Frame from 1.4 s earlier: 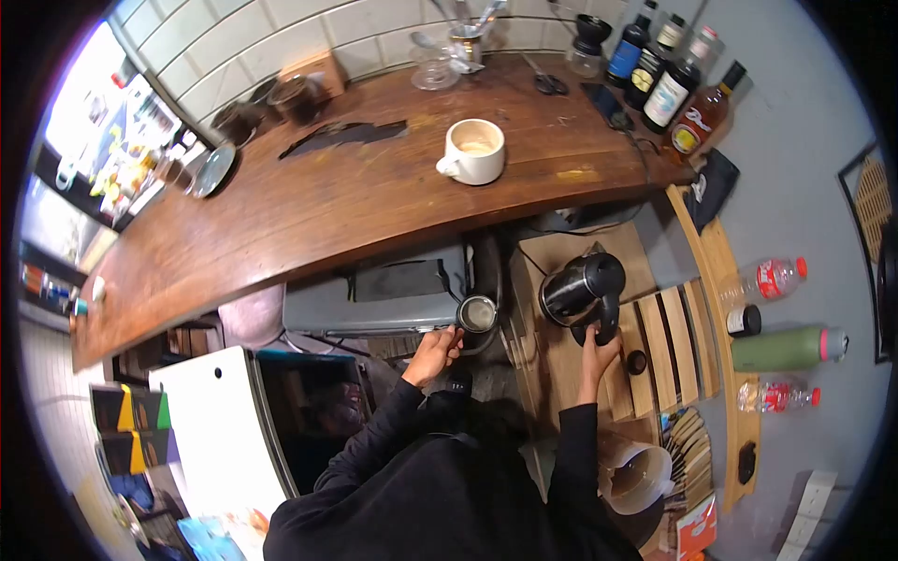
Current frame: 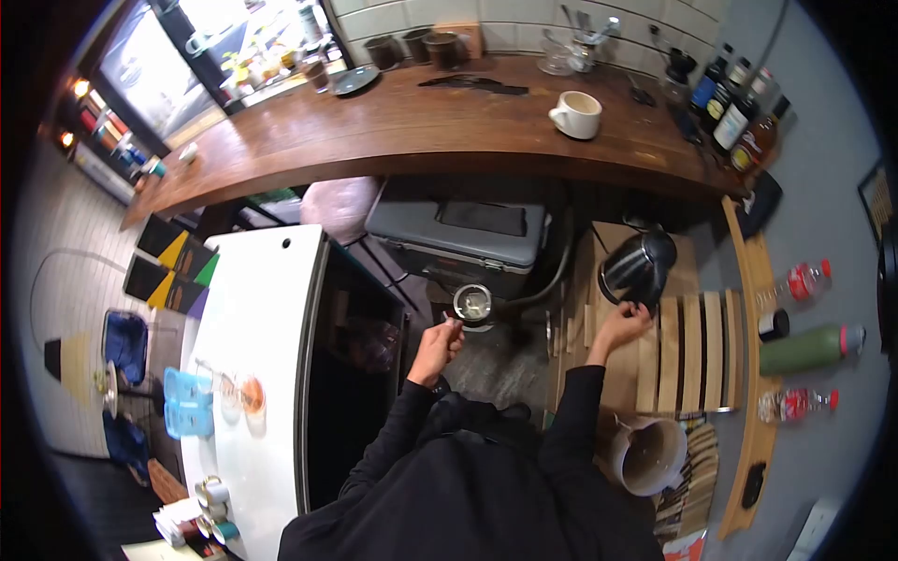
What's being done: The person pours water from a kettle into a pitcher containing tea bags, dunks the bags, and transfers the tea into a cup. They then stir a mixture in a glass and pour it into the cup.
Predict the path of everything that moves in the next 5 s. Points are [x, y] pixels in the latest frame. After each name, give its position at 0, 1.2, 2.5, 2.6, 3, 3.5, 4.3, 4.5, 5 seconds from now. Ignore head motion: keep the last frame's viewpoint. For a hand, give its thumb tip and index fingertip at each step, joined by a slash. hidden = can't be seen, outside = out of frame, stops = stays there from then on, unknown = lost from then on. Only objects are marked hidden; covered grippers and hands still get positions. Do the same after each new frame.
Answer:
small black gooseneck kettle: [473, 304] [445, 306] [294, 310] [288, 309] [270, 294] [261, 277] stops
small black lid with wooden knob: hidden [620, 329] [271, 307] [283, 307] [265, 290] [254, 272] stops
left hand: [452, 315]/[461, 338] [422, 316]/[432, 337] [282, 330]/[299, 338] [277, 329]/[295, 336] [261, 310]/[277, 316] [256, 291]/[269, 287] [510, 304]/[519, 306] [520, 306]/[529, 309] [545, 262]/[551, 269]
right hand: [629, 300]/[639, 300] [611, 323]/[624, 327] [278, 309]/[273, 287] [277, 298]/[273, 280] [320, 268]/[320, 262] [421, 247]/[423, 246] [641, 293]/[655, 292] [641, 286]/[644, 289] [638, 287]/[637, 293]

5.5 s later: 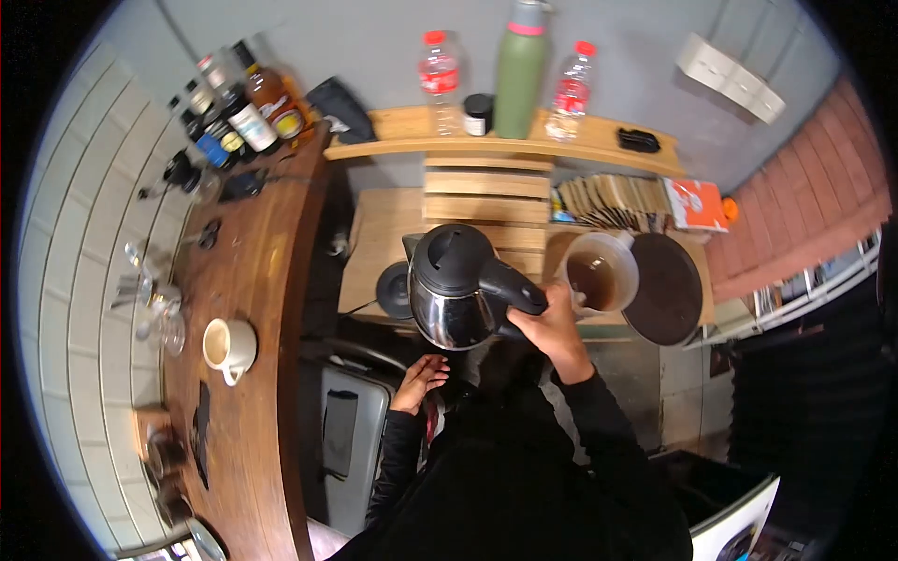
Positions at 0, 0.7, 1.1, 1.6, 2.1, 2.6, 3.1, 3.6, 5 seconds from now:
black and steel electric kettle: [457, 286] [709, 308] [699, 282] [691, 268] [682, 267] [684, 267] [683, 273] [688, 285] [694, 285]
bunch of tea bags on strings: [578, 299] [578, 299] [586, 294] [614, 289] [612, 292] [608, 299] [614, 301] [603, 297] [623, 295]
left hand: [434, 356]/[443, 356] [564, 317]/[555, 302] [547, 316]/[543, 316] [579, 278]/[571, 277] [591, 277]/[583, 271] [605, 265]/[597, 258] [624, 251]/[618, 242] [614, 246]/[607, 238] [630, 241]/[626, 232]
right hand: [510, 304]/[516, 303] [743, 344]/[746, 346] [731, 292]/[734, 291] [720, 258]/[717, 249] [710, 255]/[711, 248] [712, 251]/[711, 244] [711, 255]/[709, 249] [711, 264]/[709, 254] [716, 267]/[713, 260]

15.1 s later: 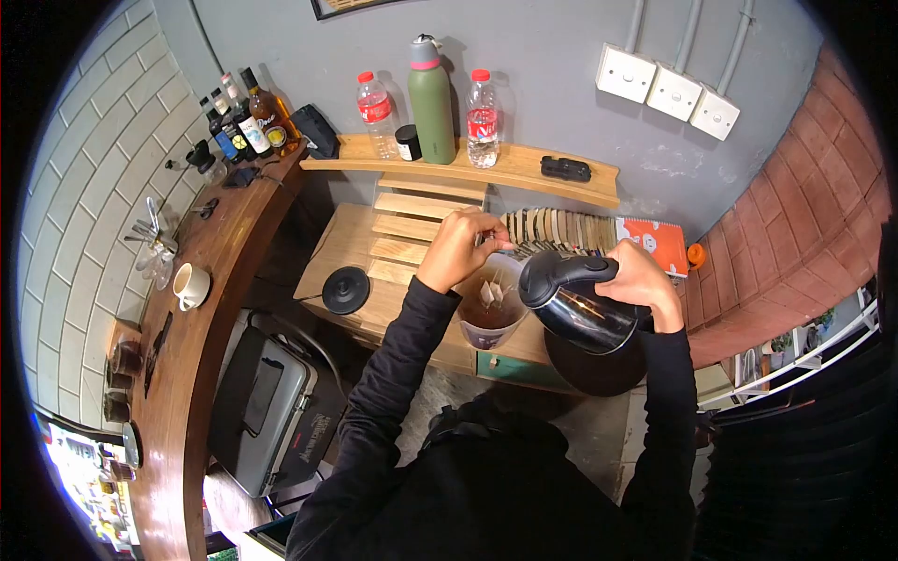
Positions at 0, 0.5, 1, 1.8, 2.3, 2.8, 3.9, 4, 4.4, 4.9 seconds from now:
black and steel electric kettle: [577, 300] [576, 297] [577, 297] [576, 296] [577, 295] [576, 294] [572, 296] [570, 297] [574, 303] [554, 320]
bunch of tea bags on strings: [491, 293] [497, 291] [497, 292] [501, 292] [496, 300] [486, 300] [479, 297] [474, 296] [469, 297] [465, 297]
left hand: [507, 241]/[500, 233] [505, 241]/[496, 233] [504, 251]/[496, 243] [508, 244]/[500, 237] [500, 255]/[490, 248] [503, 248]/[493, 241] [487, 253]/[478, 246] [485, 248]/[475, 242] [450, 257]/[445, 254] [423, 285]/[421, 285]
right hand: [602, 287]/[609, 278] [601, 283]/[608, 276] [602, 284]/[610, 276] [599, 279]/[611, 273] [599, 279]/[608, 273] [597, 274]/[613, 269] [600, 285]/[607, 278] [602, 287]/[606, 279] [618, 309]/[616, 303] [607, 338]/[609, 339]

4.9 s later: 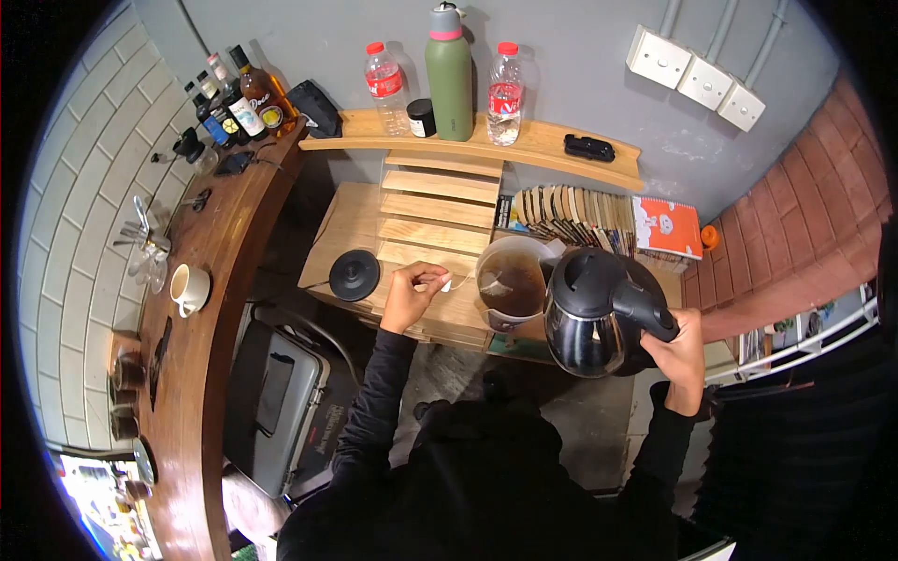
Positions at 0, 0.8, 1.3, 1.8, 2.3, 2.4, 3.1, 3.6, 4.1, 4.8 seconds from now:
black and steel electric kettle: [592, 311] [388, 312] [322, 255] [330, 254] stops
left hand: [448, 273]/[444, 272] [346, 327]/[350, 322] [314, 340]/[317, 336] [330, 311]/[354, 315] [324, 305]/[351, 302] [324, 306]/[351, 302] [320, 303]/[347, 300] [323, 299]/[337, 298] [361, 325]/[374, 320] [467, 304]/[460, 271]
right hand: [644, 330]/[647, 331] [445, 323]/[443, 319] [349, 256]/[350, 255] [357, 255]/[363, 257] [356, 262]/[368, 263] [360, 264]/[371, 265] [355, 261]/[366, 265] [355, 260]/[363, 263] [376, 275]/[384, 245] [482, 351]/[485, 344]

